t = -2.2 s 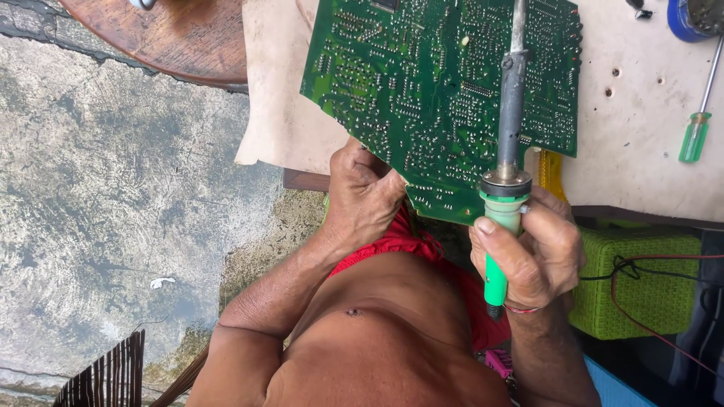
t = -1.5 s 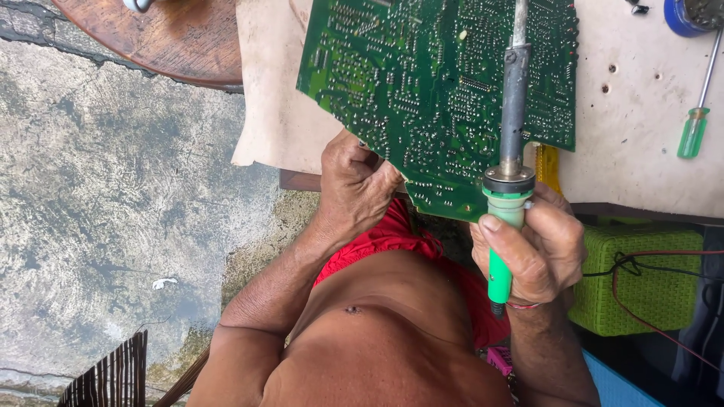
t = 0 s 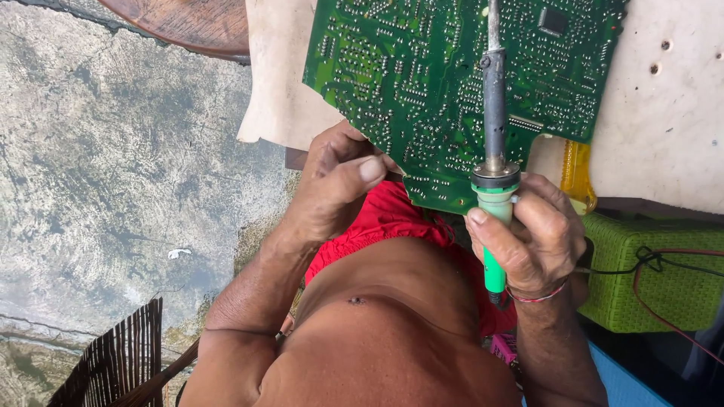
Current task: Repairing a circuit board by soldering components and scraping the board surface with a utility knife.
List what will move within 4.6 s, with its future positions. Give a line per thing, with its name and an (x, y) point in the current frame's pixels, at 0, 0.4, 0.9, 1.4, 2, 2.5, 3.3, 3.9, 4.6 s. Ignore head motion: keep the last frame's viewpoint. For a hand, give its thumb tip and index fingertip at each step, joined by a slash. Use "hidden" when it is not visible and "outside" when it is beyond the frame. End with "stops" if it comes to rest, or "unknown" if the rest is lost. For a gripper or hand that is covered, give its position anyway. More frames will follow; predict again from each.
green circuit board: (458, 62) (424, 76) (379, 118) (381, 111) (418, 84) (426, 69) (417, 75) (425, 72) (416, 58)
green-handled soldering iron: (496, 175) (499, 228) (455, 274) (448, 276) (444, 282) (464, 275) (529, 228) (565, 213) (521, 154)
left hand: (389, 169)/(398, 139) (373, 157)/(373, 140) (350, 196)/(345, 174) (354, 193)/(347, 170) (393, 178)/(387, 161) (408, 176)/(399, 161) (386, 171)/(385, 143) (361, 182)/(353, 157) (396, 147)/(360, 83)
right hand: (478, 211)/(473, 216) (481, 296)/(500, 276) (480, 320)/(480, 294) (465, 320)/(467, 298) (434, 323)/(449, 312) (458, 318)/(480, 303) (559, 274)/(565, 240) (614, 283)/(609, 233) (453, 191)/(498, 213)

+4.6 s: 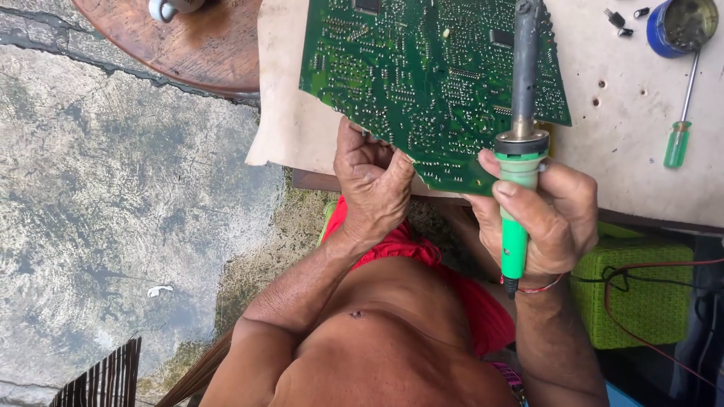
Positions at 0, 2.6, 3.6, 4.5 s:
green circuit board: (432, 74) outside (455, 63) (437, 79)
green-handled soldering iron: (521, 142) hidden (527, 135) (471, 172)
left hand: (414, 148)/(380, 98) outside (410, 126)/(412, 85) (378, 167)/(389, 148)

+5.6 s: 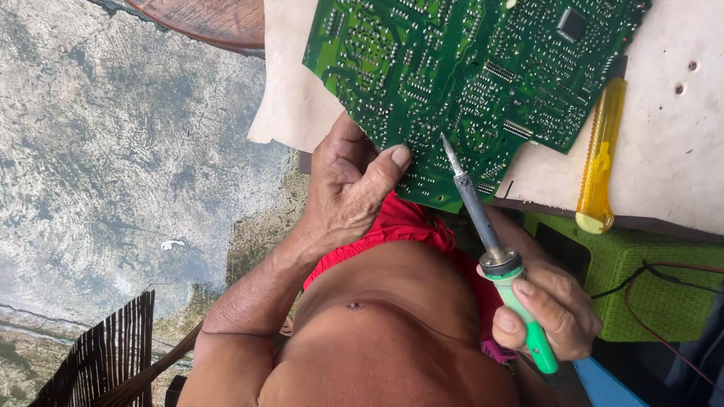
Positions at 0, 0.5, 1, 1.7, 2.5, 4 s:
green circuit board: (469, 62) (401, 94) (404, 94) (403, 92) (403, 95) (406, 89)
green-handled soldering iron: (500, 263) (472, 263) (469, 266) (473, 262) (482, 262) (653, 96)
yellow utility knife: (601, 153) (601, 153) (601, 153) (601, 153) (601, 153) (551, 130)
left hand: (401, 154)/(399, 108) (367, 184)/(357, 145) (369, 183)/(359, 145) (372, 183)/(361, 146) (371, 184)/(360, 148) (369, 179)/(360, 141)
right hand: (512, 316)/(528, 289) (494, 312)/(498, 287) (493, 314)/(494, 287) (477, 302)/(495, 287) (498, 288)/(496, 287) (542, 155)/(569, 102)

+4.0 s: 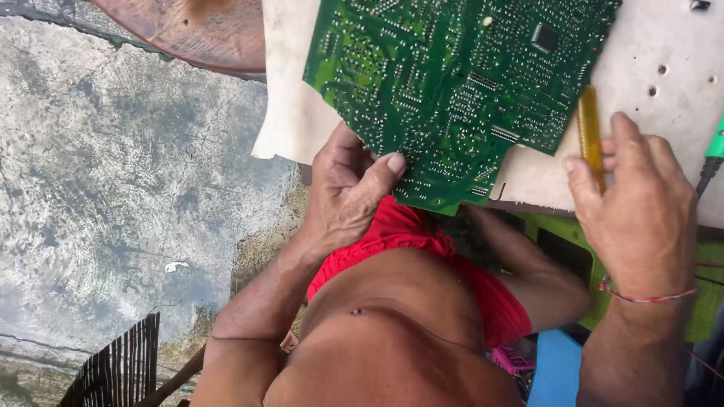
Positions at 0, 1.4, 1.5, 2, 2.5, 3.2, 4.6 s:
yellow utility knife: (590, 141) (459, 188) (458, 188) (453, 183) (457, 181) (443, 174) (453, 167)
left hand: (398, 157)/(396, 117) (400, 163)/(399, 125) (400, 163)/(399, 125) (401, 161)/(400, 125) (401, 163)/(402, 130) (405, 161)/(404, 130) (413, 160)/(408, 128)
right hand: (574, 165)/(618, 116) (477, 208)/(478, 166) (477, 208)/(478, 167) (475, 209)/(475, 172) (479, 208)/(478, 170) (464, 213)/(461, 179) (489, 192)/(471, 168)

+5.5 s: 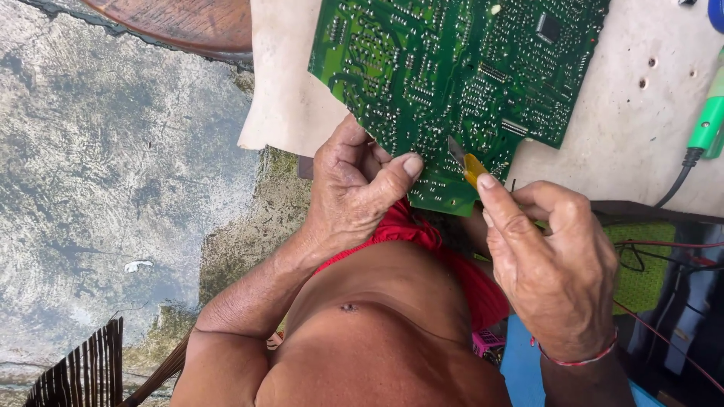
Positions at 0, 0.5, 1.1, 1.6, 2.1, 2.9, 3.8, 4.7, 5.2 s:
green circuit board: (458, 68) (457, 70) (458, 72) (454, 77) (444, 70) (437, 69) (449, 109) (447, 123) (448, 114)
yellow utility knife: (478, 179) (502, 176) (506, 176) (481, 157) (549, 147) (569, 136) (517, 211) stops
left hand: (418, 158)/(411, 126) (417, 160)/(408, 135) (416, 167)/(408, 140) (413, 165)/(410, 130) (393, 163)/(391, 125) (369, 153)/(351, 133) (382, 151)/(375, 132) (381, 160)/(365, 175) (383, 159)/(376, 156)
right hand: (502, 202)/(486, 180) (499, 175)/(475, 162) (498, 191)/(476, 155) (446, 165)/(526, 197) (561, 191)/(547, 143) (539, 162)/(596, 132) (439, 246)/(436, 237) stops

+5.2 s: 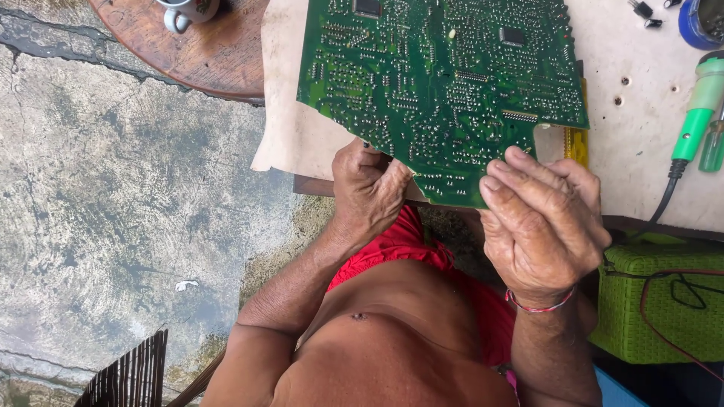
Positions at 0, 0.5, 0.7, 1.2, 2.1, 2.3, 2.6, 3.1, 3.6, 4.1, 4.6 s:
green circuit board: (439, 77) (440, 77) (439, 78) (448, 94) (476, 93) (468, 91) (461, 100) (464, 102) (465, 102) (456, 104) (454, 105)
green-handled soldering iron: (714, 67) (714, 67) (714, 67) (714, 67) outside (633, 304) (564, 314) (547, 298) stops
left hand: (412, 146)/(409, 153) (415, 150)/(416, 170) (417, 150)/(416, 147) (402, 177)/(385, 189) (453, 155)/(456, 174) (438, 153)/(430, 181) (440, 170)/(417, 196) (433, 181)/(416, 200) (441, 179)/(425, 198) (430, 175)/(425, 193) (425, 180)/(425, 190)
right hand: (485, 194)/(480, 189) (486, 183)/(479, 185) (488, 179)/(480, 185) (650, 243)/(633, 225) (716, 267)/(723, 255) (639, 378)/(690, 353) (580, 393)/(604, 363) (559, 379)/(578, 346) (561, 387)/(575, 347) (568, 376)/(577, 345) (576, 379)/(584, 343)

